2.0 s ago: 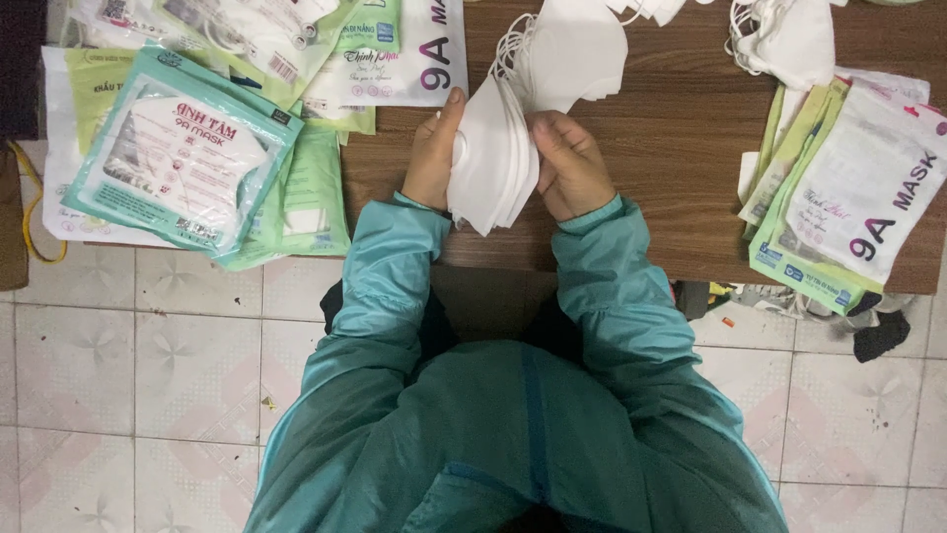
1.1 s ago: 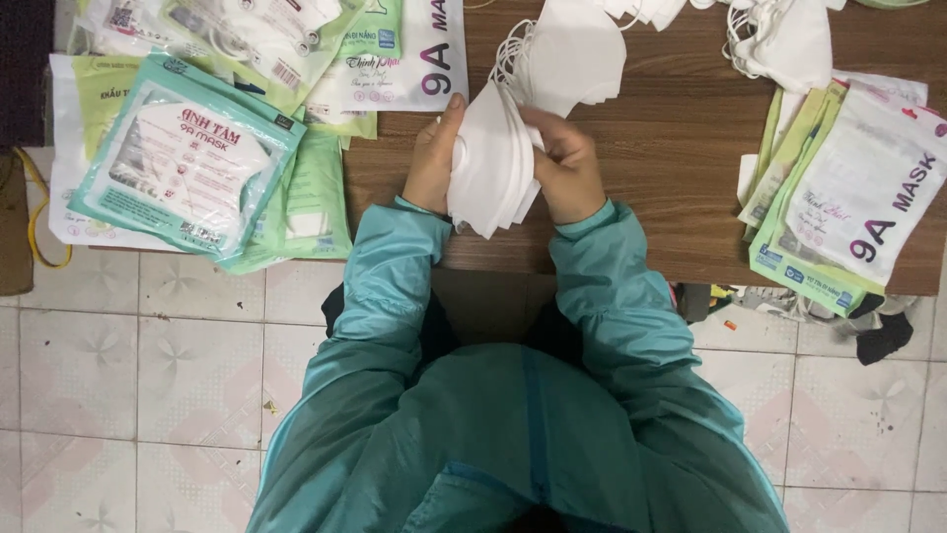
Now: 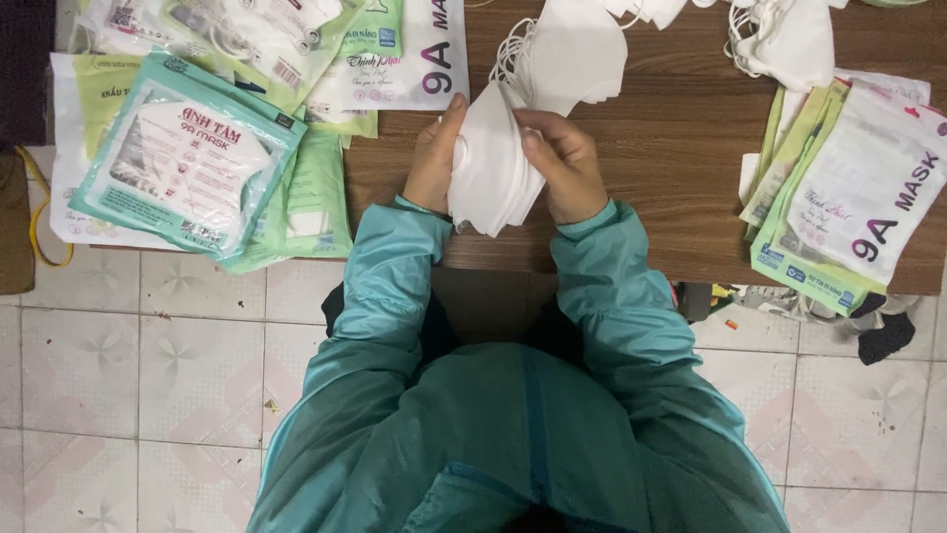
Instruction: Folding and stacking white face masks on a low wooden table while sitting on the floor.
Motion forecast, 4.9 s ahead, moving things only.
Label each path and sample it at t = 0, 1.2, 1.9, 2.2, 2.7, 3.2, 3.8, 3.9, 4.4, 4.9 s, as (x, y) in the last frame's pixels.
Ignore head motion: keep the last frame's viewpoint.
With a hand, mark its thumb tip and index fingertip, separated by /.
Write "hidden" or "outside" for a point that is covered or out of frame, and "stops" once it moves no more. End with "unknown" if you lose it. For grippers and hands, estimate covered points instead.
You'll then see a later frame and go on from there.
stack of white face masks: (493, 161) (492, 160) (491, 160) (491, 159) (497, 164) (547, 135) (393, 153) (373, 155) (381, 164) (410, 161)
white 9A MASK pouch: (869, 187) (869, 187) (869, 187) (869, 187) (869, 187) (869, 187) (843, 198) (835, 183) (857, 140) (527, 154)
left hand: (455, 104)/(481, 122) (452, 102)/(478, 110) (457, 107)/(481, 118) (456, 105)/(478, 125) (467, 110)/(475, 131) (502, 165)/(503, 144) (407, 177)/(412, 160) (389, 179)/(396, 159) (391, 185)/(396, 163) (419, 185)/(420, 155)
right hand: (528, 140)/(518, 118) (518, 150)/(518, 103) (516, 152)/(513, 119) (520, 146)/(513, 119) (528, 151)/(527, 99) (588, 163)/(613, 123) (783, 221)/(805, 199) (776, 220)/(794, 195) (781, 171)/(792, 167) (492, 111)/(487, 102)

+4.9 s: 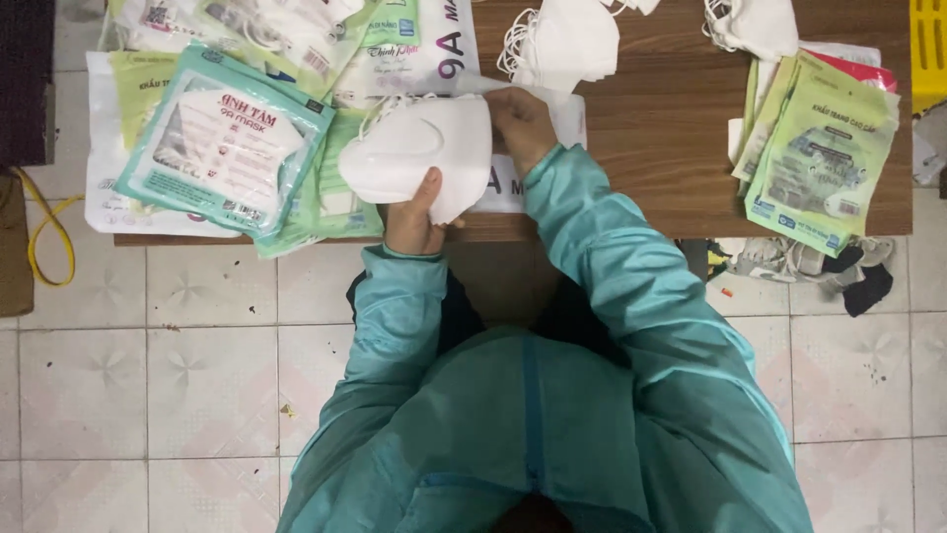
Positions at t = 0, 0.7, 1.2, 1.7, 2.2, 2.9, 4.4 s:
stack of white face masks: (420, 154) (573, 142) (603, 148) (604, 149) (605, 150) (604, 151) (521, 236)
white 9A MASK pouch: (525, 148) (474, 154) (461, 150) (464, 150) (455, 140) (457, 140) (452, 125)
left hand: (432, 173)/(428, 150) (530, 188)/(507, 161) (529, 166)/(509, 120) (545, 176)/(516, 119) (518, 165)/(514, 146) (532, 178)/(510, 153) (442, 143)/(447, 131)
right hand: (491, 109)/(486, 102) (600, 147)/(611, 135) (627, 153)/(639, 143) (628, 155)/(639, 143) (628, 154)/(640, 144) (627, 154)/(638, 140) (531, 223)/(490, 193)

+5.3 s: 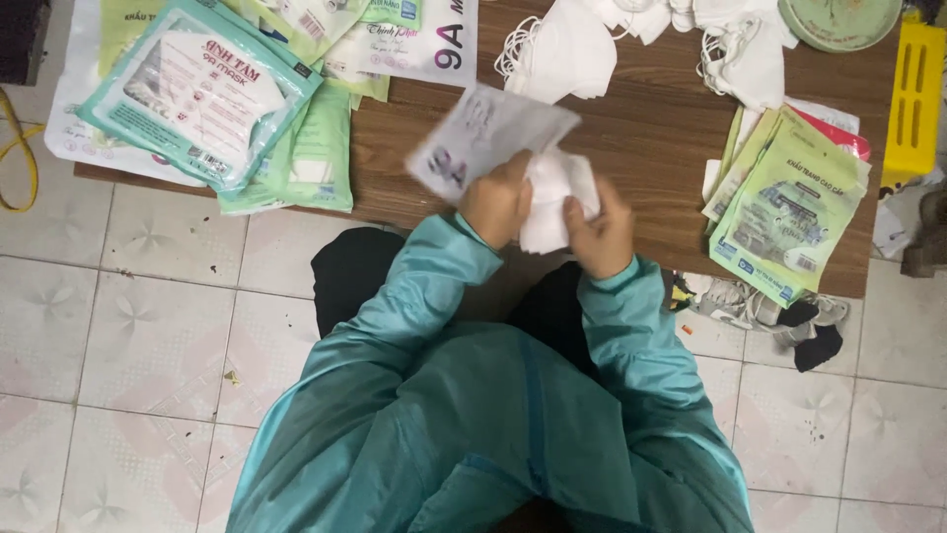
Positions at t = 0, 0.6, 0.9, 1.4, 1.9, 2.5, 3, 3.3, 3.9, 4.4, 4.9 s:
stack of white face masks: (556, 198) (532, 161) hidden hidden hidden hidden hidden hidden hidden hidden hidden
white 9A MASK pouch: (488, 142) (503, 155) (490, 163) (333, 28) (280, 9) outside stops
white face mask: hidden hidden hidden hidden (583, 60) (575, 62) (584, 60) (534, 90) (524, 125) (525, 131) (524, 133)
left hand: (526, 175)/(527, 157) (559, 196)/(566, 177) (565, 197)/(569, 177) (344, 13)/outside (345, 25)/(346, 5) (511, 108)/(511, 94) (495, 87)/(495, 75) (500, 72)/(484, 46) (491, 85)/(502, 80) (502, 93)/(505, 69) (519, 98)/(523, 94)
right hand: (572, 195)/(577, 172) (557, 189)/(562, 162) (541, 182)/(552, 148) (585, 152)/(586, 134) (618, 107)/(623, 94) (577, 89)/(622, 41) (622, 66)/(632, 46) (581, 82)/(588, 69) (556, 96)/(558, 76) (553, 98)/(557, 92) (547, 107)/(550, 105)

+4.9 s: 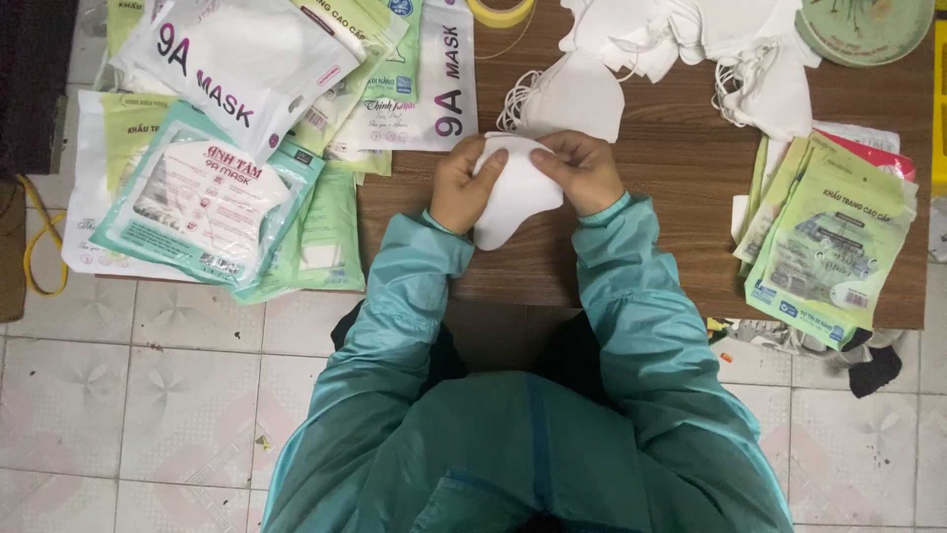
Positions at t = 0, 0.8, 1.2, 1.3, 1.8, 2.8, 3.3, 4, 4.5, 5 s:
white face mask: (513, 185) (517, 187) (511, 185) (502, 179) (471, 151) (459, 151) hidden hidden hidden hidden
white face mask: (577, 96) (577, 96) (577, 96) (577, 96) (564, 114) (551, 147) (490, 182) (467, 165) stops
left hand: (504, 152)/(509, 147) (482, 146)/(498, 150) (489, 152)/(499, 155) (478, 149)/(484, 140) (446, 133)/(449, 118) (440, 125)/(446, 117) (467, 138)/(482, 140) (454, 130)/(470, 130) (459, 138)/(466, 133) (459, 139)/(467, 139)
right hand: (535, 155)/(538, 151) (542, 158)/(544, 144) (529, 159)/(531, 145) (545, 140)/(548, 121) (572, 125)/(616, 67) (587, 120)/(594, 112) (526, 150)/(530, 142) (561, 152)/(589, 108) stops

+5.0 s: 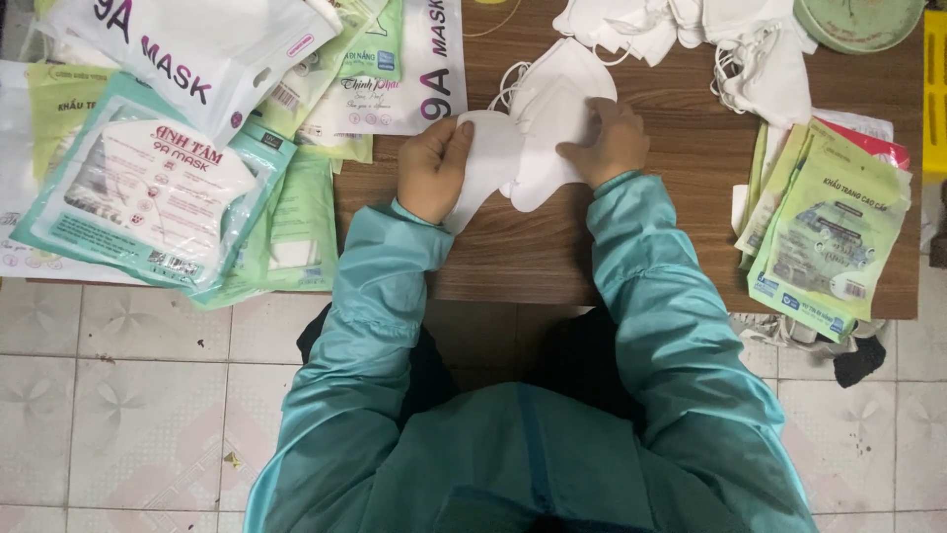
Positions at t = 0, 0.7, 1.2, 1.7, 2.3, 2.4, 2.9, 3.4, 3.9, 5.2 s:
white face mask: (487, 163) (485, 162) (485, 161) (486, 159) (477, 150) (462, 148) hidden hidden hidden hidden
white face mask: (552, 147) (552, 147) (553, 144) (547, 146) (555, 183) (552, 219) (508, 202) (491, 167) (489, 165) (477, 165)
white face mask: hidden hidden hidden hidden hidden (562, 100) (562, 100) (557, 129) (549, 139) (632, 136)
left hand: (465, 130)/(472, 131) (466, 130)/(471, 125) (467, 131)/(472, 127) (460, 120)/(470, 118) (440, 112)/(442, 102) (441, 113)/(445, 105) (491, 142)/(498, 141) (468, 126)/(475, 122) (469, 126)/(476, 122) (448, 122)/(444, 103)
right hand: (565, 152)/(590, 104) (566, 150)/(590, 101) (565, 151)/(591, 101) (564, 137)/(578, 117) (549, 159)/(551, 152) (540, 179)/(545, 171) (508, 165)/(519, 166) (563, 141)/(588, 105) (575, 133)/(589, 101) (640, 100)/(631, 75)

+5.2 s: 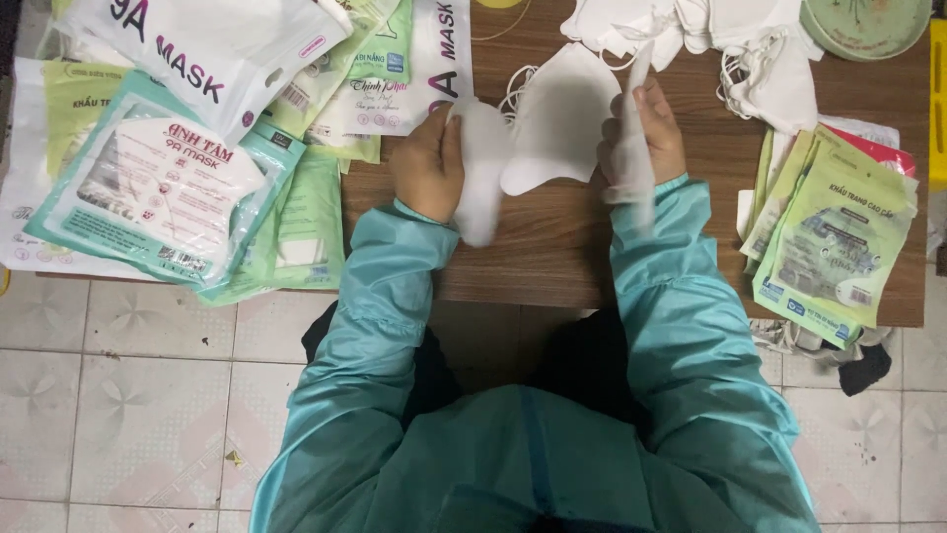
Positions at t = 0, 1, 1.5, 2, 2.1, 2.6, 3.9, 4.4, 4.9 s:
white face mask: (635, 141) (496, 172) (478, 163) (475, 162) (476, 162) (471, 164) (471, 178) hidden hidden
white face mask: (559, 118) (559, 118) (559, 118) (549, 104) (551, 113) (551, 143) hidden (525, 214) (524, 209)
left hand: (453, 125)/(450, 107) (475, 130)/(479, 124) (461, 121)/(470, 109) (459, 123)/(467, 108) (461, 123)/(466, 109) (458, 131)/(459, 113) (453, 126)/(446, 119) (498, 131)/(506, 121) (496, 120)/(503, 110)
right hand: (643, 105)/(634, 80) (534, 129)/(532, 128) (531, 146)/(547, 118) (539, 134)/(559, 124) (539, 132)/(562, 127) (556, 147)/(595, 106) unknown

